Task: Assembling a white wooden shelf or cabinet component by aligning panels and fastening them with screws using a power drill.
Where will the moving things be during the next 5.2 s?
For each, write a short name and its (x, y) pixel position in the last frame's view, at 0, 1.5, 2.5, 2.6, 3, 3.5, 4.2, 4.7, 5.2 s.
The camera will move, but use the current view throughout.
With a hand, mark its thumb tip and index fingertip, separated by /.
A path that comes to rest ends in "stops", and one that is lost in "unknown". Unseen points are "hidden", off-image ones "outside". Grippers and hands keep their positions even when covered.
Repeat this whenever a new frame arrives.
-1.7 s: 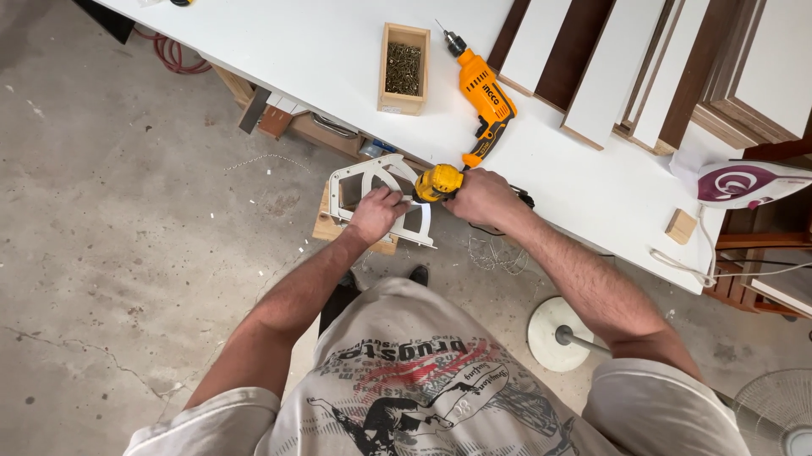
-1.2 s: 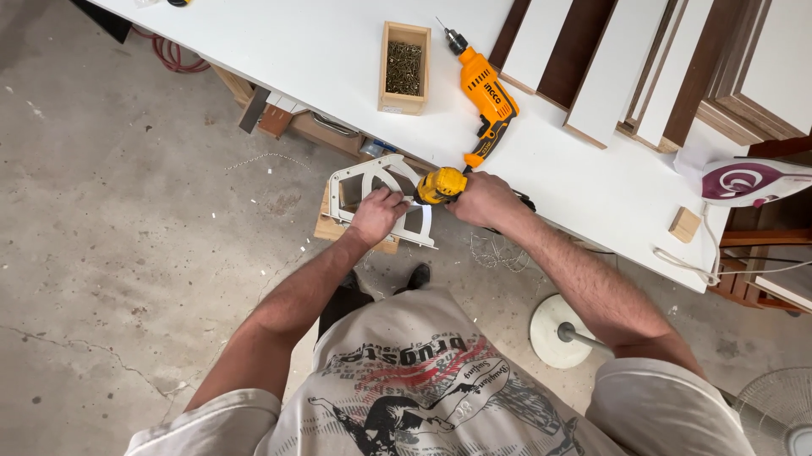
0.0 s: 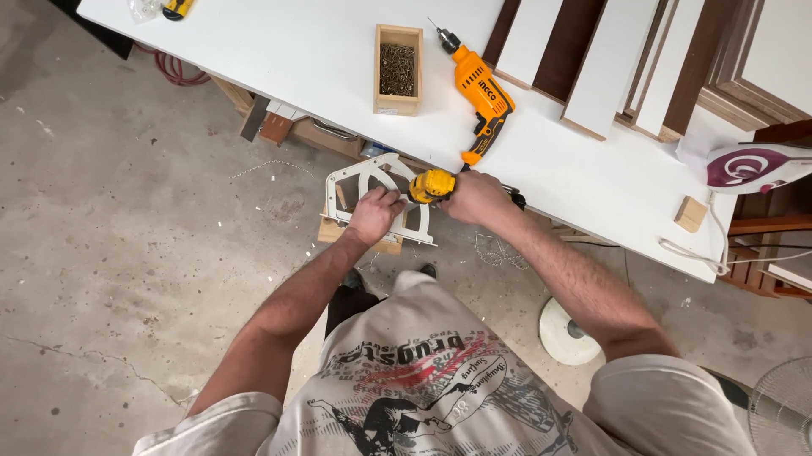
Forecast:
yellow cordless drill: (435, 186) (584, 156) stops
orange corded drill: (482, 91) (506, 79) (501, 150) (478, 161) (389, 178) (377, 169) (376, 167) (370, 163) (364, 157)
left hand: (399, 207)/(404, 204) (499, 50)/(459, 66) (373, 167)/(370, 165) (341, 178)/(340, 180) (372, 203)/(373, 182) (378, 198)/(374, 187) (379, 199)/(375, 184) (376, 199)/(370, 184) (370, 198)/(365, 168)
right hand: (443, 203)/(455, 198) (541, 217)/(555, 206) (523, 199)/(539, 185) (513, 205)/(532, 189) (442, 203)/(453, 187) (425, 184)/(441, 173) (423, 183)/(437, 173) (416, 183)/(433, 172) (410, 177)/(423, 165)

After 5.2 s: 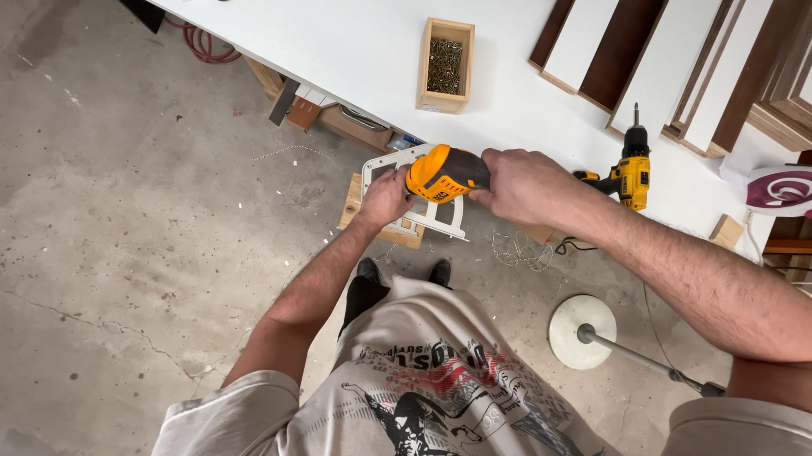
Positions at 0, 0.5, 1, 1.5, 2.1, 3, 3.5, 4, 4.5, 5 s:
yellow cordless drill: (633, 174) (633, 174) (633, 174) (633, 174) (633, 174) (633, 174) (636, 176) (569, 218) (533, 231) (474, 197)
orange corded drill: (445, 174) (443, 175) (443, 184) (540, 164) (549, 145) (543, 107) stops
small screw: hidden hidden hidden hidden hidden hidden hidden (473, 166) (435, 183) hidden
left hand: (410, 198)/(407, 169) (410, 200)/(407, 168) (413, 201)/(407, 173) (412, 196)/(418, 186) (417, 194)/(416, 192) (440, 76)/(436, 78) (464, 125)/(456, 118) (464, 162)/(466, 158) (428, 179)/(428, 172) (418, 198)/(419, 191)
right hand: (480, 192)/(491, 180) (475, 196)/(488, 184) (472, 206)/(489, 193) (582, 200)/(588, 191) (559, 171)/(549, 172) (553, 150)/(545, 162) (607, 168)/(616, 162) (526, 227)/(531, 231) (497, 236)/(508, 245) (460, 218)/(484, 208)

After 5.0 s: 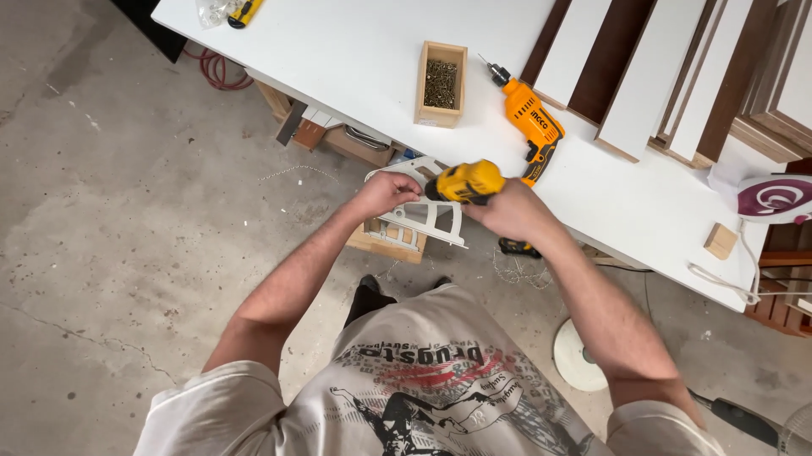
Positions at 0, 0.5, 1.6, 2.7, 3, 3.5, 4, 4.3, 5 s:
yellow cordless drill: (472, 184) (438, 174) (439, 175) (436, 175) (435, 178) (465, 183) (612, 202) (649, 201) (647, 196)
left hand: (420, 198)/(421, 191) (416, 199)/(414, 192) (416, 206)/(413, 197) (413, 207)/(410, 194) (414, 208)/(410, 193) (413, 203)/(409, 192) (419, 198)/(420, 196) (424, 205)/(431, 189) (430, 201)/(437, 199)
right hand: (460, 207)/(483, 200) (441, 199)/(459, 195) (445, 201)/(458, 195) (444, 197)/(454, 192) (443, 198)/(451, 194) (461, 205)/(474, 207) (584, 201)/(588, 196) (624, 196)/(626, 190) (564, 272)/(570, 270)

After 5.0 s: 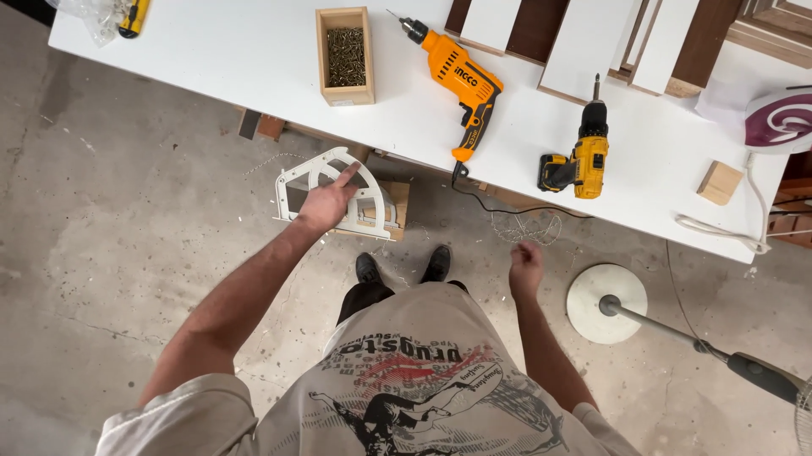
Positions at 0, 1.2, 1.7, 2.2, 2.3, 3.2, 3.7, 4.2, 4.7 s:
white shelf assembly with curved brackets: (335, 195) (155, 247) (163, 198) (221, 216) (270, 224) (369, 223) (350, 209) (343, 214) (340, 216)
right hand: (515, 248)/(522, 245) (377, 236)/(362, 224) (382, 190)/(378, 173) (452, 200)/(466, 177) (460, 217)/(474, 193) (340, 224)/(351, 216) (320, 212)/(328, 200) (307, 217)/(308, 204) (309, 222)/(310, 208)

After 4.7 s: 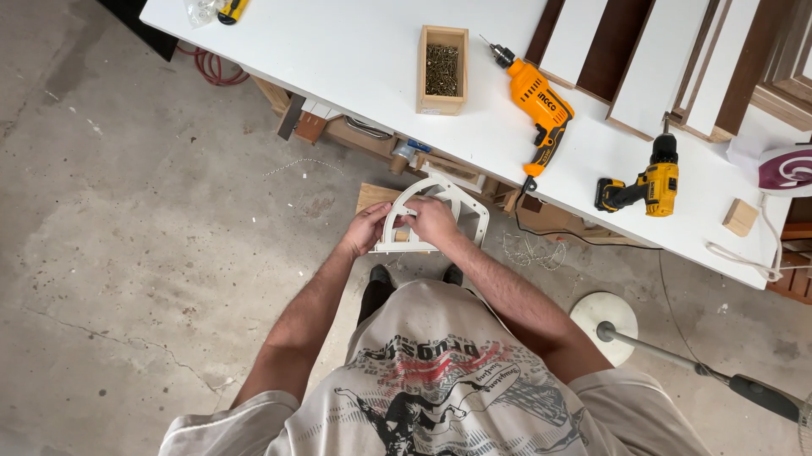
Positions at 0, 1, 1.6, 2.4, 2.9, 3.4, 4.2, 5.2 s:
left hand: (392, 205)/(399, 201) (401, 208)/(400, 204) (400, 213)/(398, 207) (401, 212)/(398, 207) (400, 207)/(399, 203) (399, 209)/(398, 205) (405, 221)/(408, 187) (434, 223)/(431, 216)
right hand: (402, 220)/(403, 207) (438, 229)/(446, 211) (442, 223)/(443, 215) (442, 221)/(443, 214) (431, 228)/(436, 213) (433, 220)/(436, 216) (435, 217)/(437, 210) (449, 217)/(446, 211)

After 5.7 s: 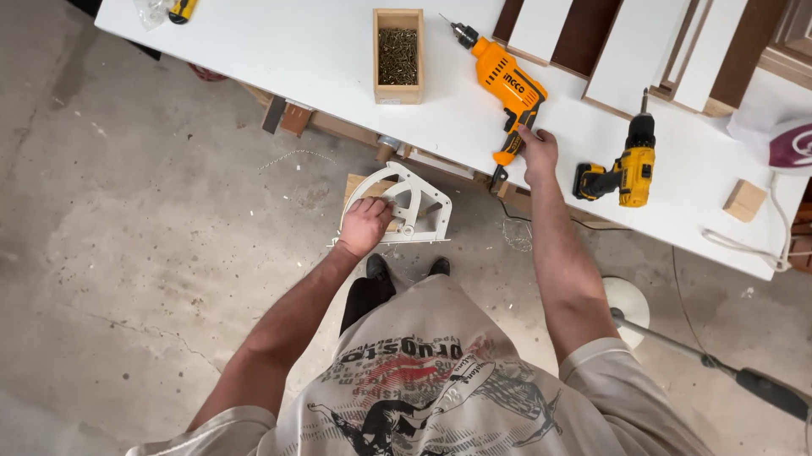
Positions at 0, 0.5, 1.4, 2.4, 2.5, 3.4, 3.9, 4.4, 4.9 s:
orange corded drill: (510, 84) (518, 76) (416, 236) (408, 228) (407, 228) (404, 220) (391, 234) (550, 128) (519, 114)
right hand: (518, 124)/(537, 132) (529, 95)/(516, 109) (456, 264)/(471, 245) (445, 252)/(462, 237) (444, 252)/(461, 238) (435, 244)/(459, 226) (424, 258)/(444, 242) (569, 167)/(563, 169) (526, 132)/(519, 135)

